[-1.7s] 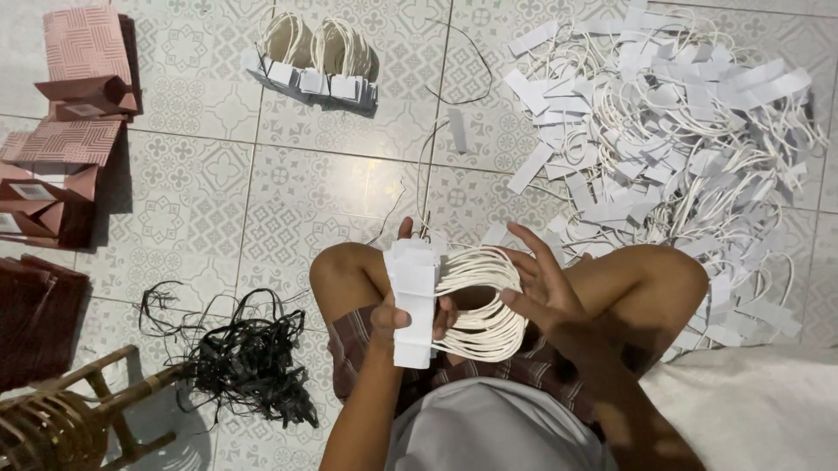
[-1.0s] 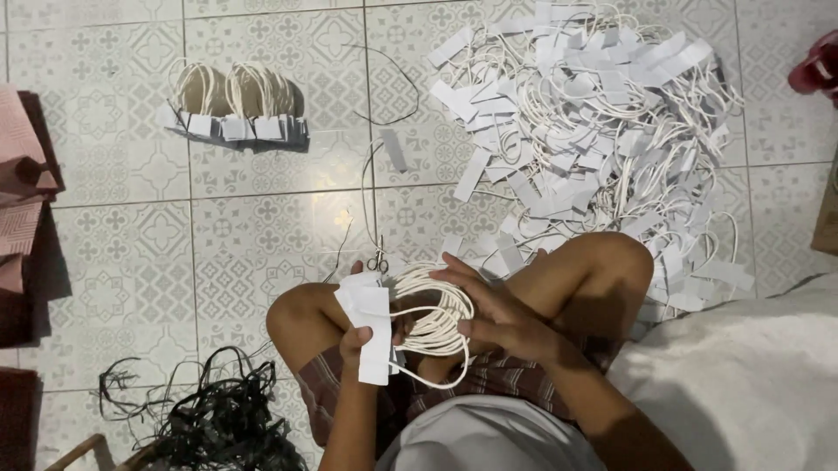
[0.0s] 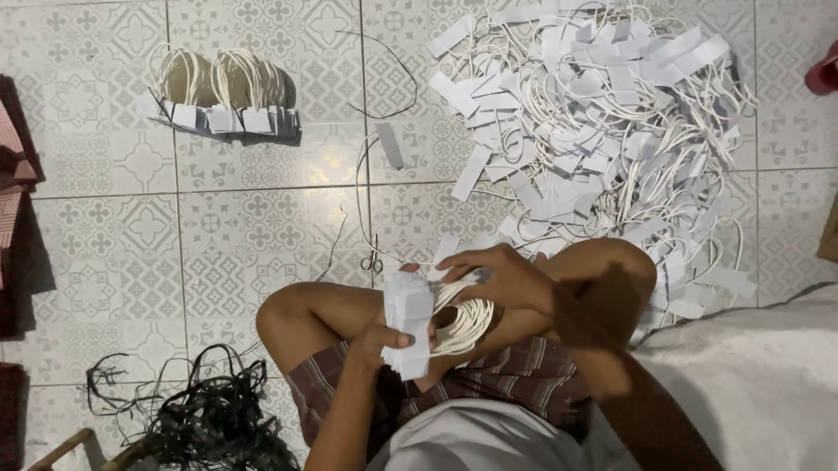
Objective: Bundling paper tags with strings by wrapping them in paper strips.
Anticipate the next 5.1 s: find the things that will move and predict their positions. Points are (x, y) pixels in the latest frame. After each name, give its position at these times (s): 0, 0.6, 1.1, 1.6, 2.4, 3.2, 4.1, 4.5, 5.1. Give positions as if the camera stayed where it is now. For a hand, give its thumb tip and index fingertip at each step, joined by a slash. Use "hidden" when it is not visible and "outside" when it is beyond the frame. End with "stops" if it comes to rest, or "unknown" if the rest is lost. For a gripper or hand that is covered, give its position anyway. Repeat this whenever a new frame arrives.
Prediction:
stack of white paper tags with string loops: (432, 321) (413, 285) (421, 280) (397, 297) (391, 320) (402, 312) (418, 329) (410, 318) (415, 333)
small bunch of white string tags: hidden (495, 167) (465, 191) (469, 243) (493, 260) (457, 334) hidden hidden hidden
left hand: (409, 346)/(409, 262) (389, 289)/(403, 272) (398, 283)/(411, 267) (365, 295)/(386, 282) (358, 322)/(382, 302) (383, 329)/(367, 271) (406, 359)/(375, 274) (422, 363)/(364, 280) (414, 376)/(367, 270)
right hand: (458, 305)/(441, 268) (509, 167)/(516, 148) (473, 196)/(475, 194) (482, 252)/(481, 224) (512, 249)/(522, 241) (492, 259)/(486, 269) (431, 376)/(411, 353) (427, 378)/(423, 344) (414, 446)/(409, 363)

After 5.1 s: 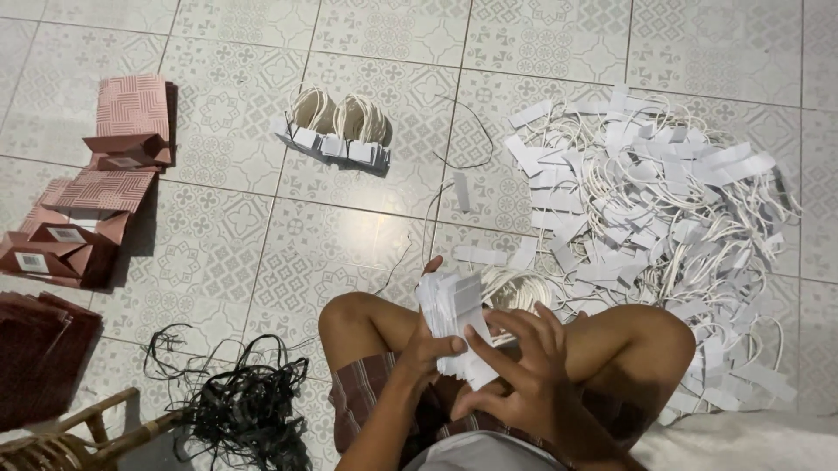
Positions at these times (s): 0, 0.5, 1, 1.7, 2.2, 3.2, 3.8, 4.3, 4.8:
stack of white paper tags with string loops: (471, 314) (469, 329) (481, 338) (482, 346) (467, 353) (444, 331) hidden hidden (474, 290)
left hand: (466, 348)/(437, 259) (473, 361)/(459, 266) (490, 368)/(477, 280) (482, 394)/(481, 303) (447, 388)/(468, 322) (421, 424)/(433, 333) unknown
right hand: (451, 416)/(465, 334) (489, 386)/(477, 332) (471, 403)/(463, 334) (475, 410)/(448, 342) (472, 446)/(461, 314) (484, 311)/(481, 284) (569, 213)/(569, 207) (591, 196)/(640, 164) (601, 219)/(613, 197)

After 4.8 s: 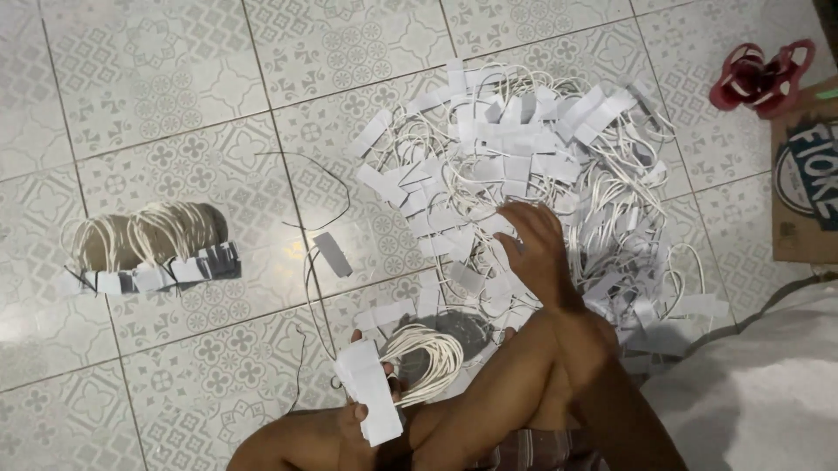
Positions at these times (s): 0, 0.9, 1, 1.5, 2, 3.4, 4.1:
stack of white paper tags with string loops: (393, 378) (457, 363) (453, 369) (424, 403) (372, 437) (413, 388) (397, 436)
small bunch of white string tags: (487, 225) (513, 204) (524, 199) (495, 307) (458, 340) (444, 427) (422, 439)
left hand: outside/(362, 393) (436, 395)/(417, 317) (431, 402)/(411, 324) (401, 450)/(377, 359) outside/(321, 394) (400, 436)/(389, 385) (384, 469)/(390, 409)
right hand: (495, 234)/(497, 208) (513, 234)/(516, 224) (532, 231)/(538, 218) (514, 281)/(503, 261) (489, 299)/(480, 303) (425, 372)/(426, 370) (429, 390)/(421, 378)

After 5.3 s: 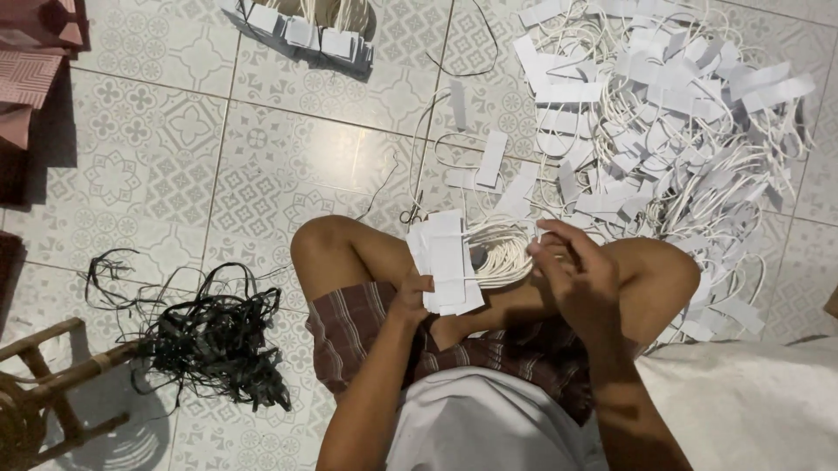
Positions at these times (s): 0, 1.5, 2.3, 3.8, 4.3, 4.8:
stack of white paper tags with string loops: (466, 259) (475, 288) (453, 282) (376, 220) (378, 217) (370, 205)
small bunch of white string tags: hidden hidden hidden hidden (498, 214) (486, 184)
left hand: (438, 289)/(447, 253) (495, 304)/(468, 228) (454, 313)/(456, 269) (349, 226)/(368, 214) (350, 220)/(373, 211) (335, 215)/(361, 198)
right hand: (530, 248)/(538, 224) (471, 357)/(477, 270) (440, 359)/(428, 259) (427, 190)/(433, 189) (466, 263)/(465, 238) (513, 177)/(514, 176)

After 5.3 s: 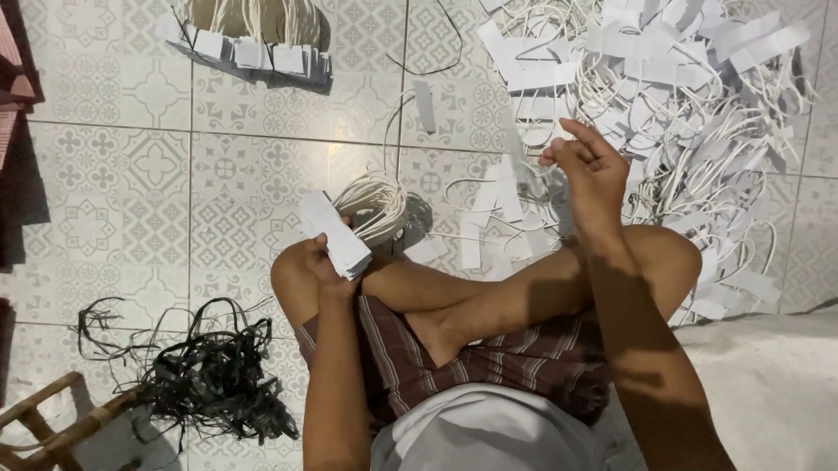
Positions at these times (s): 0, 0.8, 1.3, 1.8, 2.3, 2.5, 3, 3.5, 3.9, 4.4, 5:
small bunch of white string tags: (513, 181) (477, 189) (465, 201) (485, 193) (506, 195) (495, 182) (557, 85) (534, 87) (518, 117) (516, 137) (533, 214)
left hand: (317, 239)/(341, 219) (323, 241)/(345, 222) (323, 241)/(348, 221) (321, 240)/(345, 222) (321, 241)/(346, 223) (320, 242)/(345, 222) (329, 243)/(344, 220) (323, 243)/(349, 225) (326, 237)/(349, 220) (331, 236)/(352, 218) (333, 233)/(355, 217)
right hand: (556, 143)/(562, 124) (450, 187)/(447, 171) (469, 156)/(471, 138) (528, 233)/(501, 208) (534, 236)/(532, 230) (517, 223)/(518, 205) (584, 94)/(585, 78) (526, 142)/(531, 126) (526, 153)/(531, 147) (528, 166)/(529, 163) (541, 201)/(535, 181)

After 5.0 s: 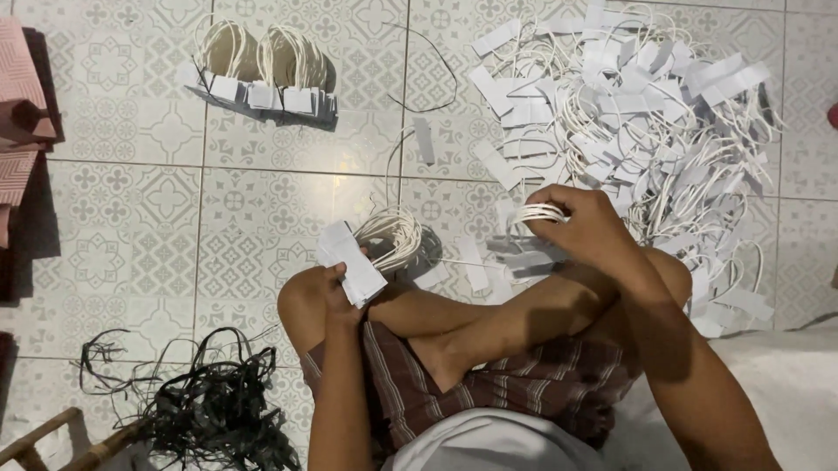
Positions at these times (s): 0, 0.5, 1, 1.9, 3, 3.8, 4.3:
stack of white paper tags with string loops: (369, 255) (370, 259) (417, 275) (467, 296) (467, 307) (463, 313) (470, 322)
small bunch of white string tags: (529, 238) (536, 243) (484, 299) hidden hidden hidden hidden
left hand: (338, 263)/(359, 248) (339, 269)/(361, 250) (399, 288)/(415, 270) (451, 322)/(458, 293) (484, 358)/(429, 293) (474, 371)/(421, 298) (474, 371)/(426, 293)
right hand: (536, 226)/(529, 208) (547, 235)/(539, 210) (517, 233)/(509, 244) (470, 306)/(479, 270) (481, 349)/(489, 304) (488, 370)/(493, 327) (486, 375)/(489, 328)

